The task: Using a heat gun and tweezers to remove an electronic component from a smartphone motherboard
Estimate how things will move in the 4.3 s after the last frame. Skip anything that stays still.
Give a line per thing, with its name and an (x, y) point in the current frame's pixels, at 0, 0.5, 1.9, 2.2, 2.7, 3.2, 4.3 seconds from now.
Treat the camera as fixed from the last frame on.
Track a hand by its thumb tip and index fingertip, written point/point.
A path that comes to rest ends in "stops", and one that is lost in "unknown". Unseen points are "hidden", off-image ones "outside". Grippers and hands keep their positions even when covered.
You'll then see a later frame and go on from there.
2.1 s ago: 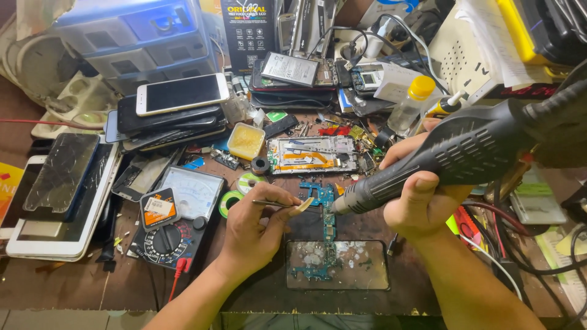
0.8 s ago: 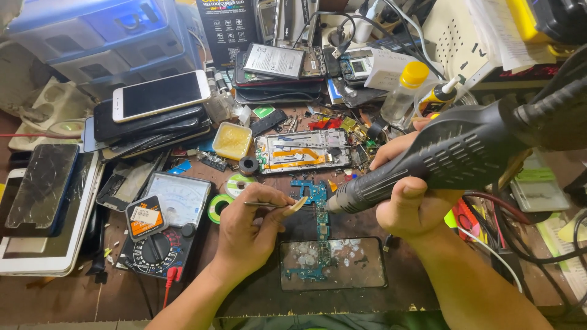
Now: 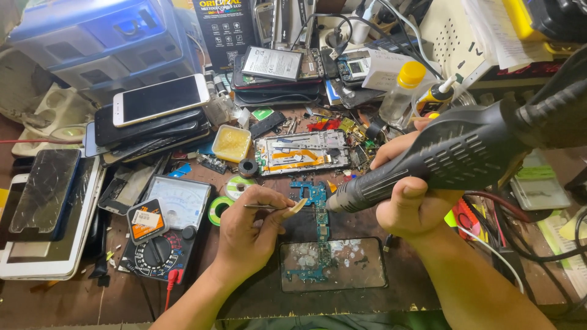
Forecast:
black heat gun: (449, 157) (450, 157) (438, 154) (440, 155) (438, 152) (438, 155) (442, 157)

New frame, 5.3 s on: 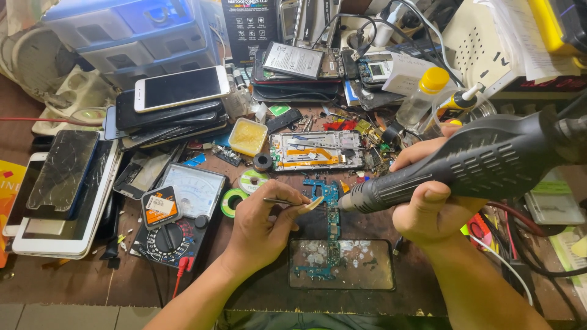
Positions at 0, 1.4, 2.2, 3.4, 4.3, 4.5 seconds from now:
black heat gun: (465, 161) (466, 163) (466, 162) (477, 159) (473, 159) (467, 161)
metal tweezers: (293, 204) (294, 204) (294, 204) (268, 193) (265, 194) (278, 206)
left hand: (301, 205)/(295, 202) (301, 204)/(297, 203) (300, 204)/(296, 202) (272, 193)/(267, 194) (275, 195)/(270, 193) (289, 208)/(285, 203)
right hand: (435, 183)/(409, 173) (436, 186)/(408, 174) (436, 183)/(410, 174) (446, 182)/(428, 162) (446, 183)/(423, 164) (436, 185)/(414, 171)

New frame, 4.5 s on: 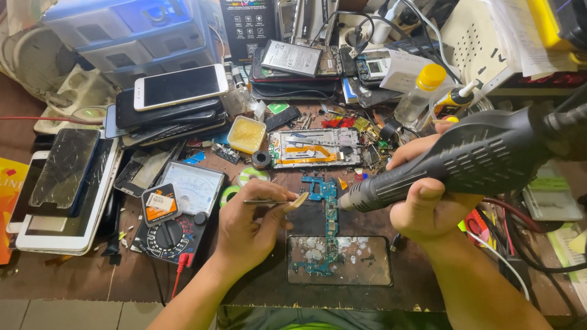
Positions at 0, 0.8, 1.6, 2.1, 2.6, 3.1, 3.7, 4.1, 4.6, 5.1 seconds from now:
metal tweezers: (275, 203) (292, 201) (285, 201) (286, 204) (287, 203) (289, 203) stops
left hand: (286, 205)/(282, 200) (302, 203)/(297, 200) (295, 204)/(288, 202) (299, 207)/(290, 205) (299, 206)/(291, 204) stops

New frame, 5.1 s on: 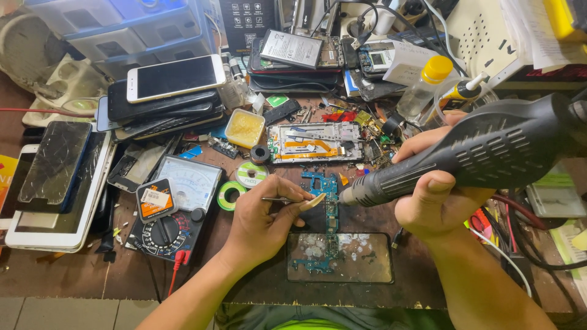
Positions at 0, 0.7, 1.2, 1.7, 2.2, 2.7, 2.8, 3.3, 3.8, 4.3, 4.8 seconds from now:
black heat gun: (469, 148) (469, 148) (468, 148) (468, 149) (473, 150) (489, 148) (491, 148) (485, 148) (483, 149) (479, 150) (476, 148)
metal tweezers: (293, 201) (292, 201) (292, 201) (293, 201) (292, 201) (263, 188) (258, 186) (262, 185) (261, 185) (279, 199) (286, 197)
left hand: (301, 203)/(296, 201) (303, 203)/(296, 201) (303, 203)/(296, 201) (303, 203)/(296, 202) (301, 203)/(296, 201) (271, 189)/(265, 189) (268, 186)/(259, 187) (265, 184)/(262, 186) (266, 185)/(261, 185) (289, 199)/(285, 199) (301, 199)/(291, 198)
right hand: (440, 173)/(413, 166) (439, 173)/(409, 169) (438, 174)/(413, 166) (439, 176)/(417, 159) (443, 175)/(416, 163) (465, 163)/(426, 160) (466, 163)/(438, 152) (461, 165)/(420, 164) (457, 168)/(415, 166) (450, 168)/(418, 166) (447, 174)/(418, 163)

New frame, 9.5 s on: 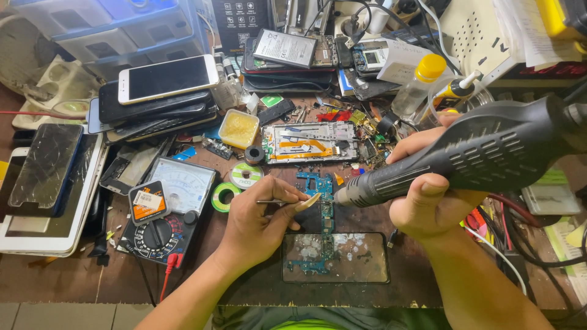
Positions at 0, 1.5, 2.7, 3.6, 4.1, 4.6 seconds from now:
right hand: (432, 174)/(409, 160) (433, 175)/(411, 160) (431, 178)/(401, 169) (432, 168)/(418, 155) (432, 172)/(408, 166) (439, 169)/(402, 170)

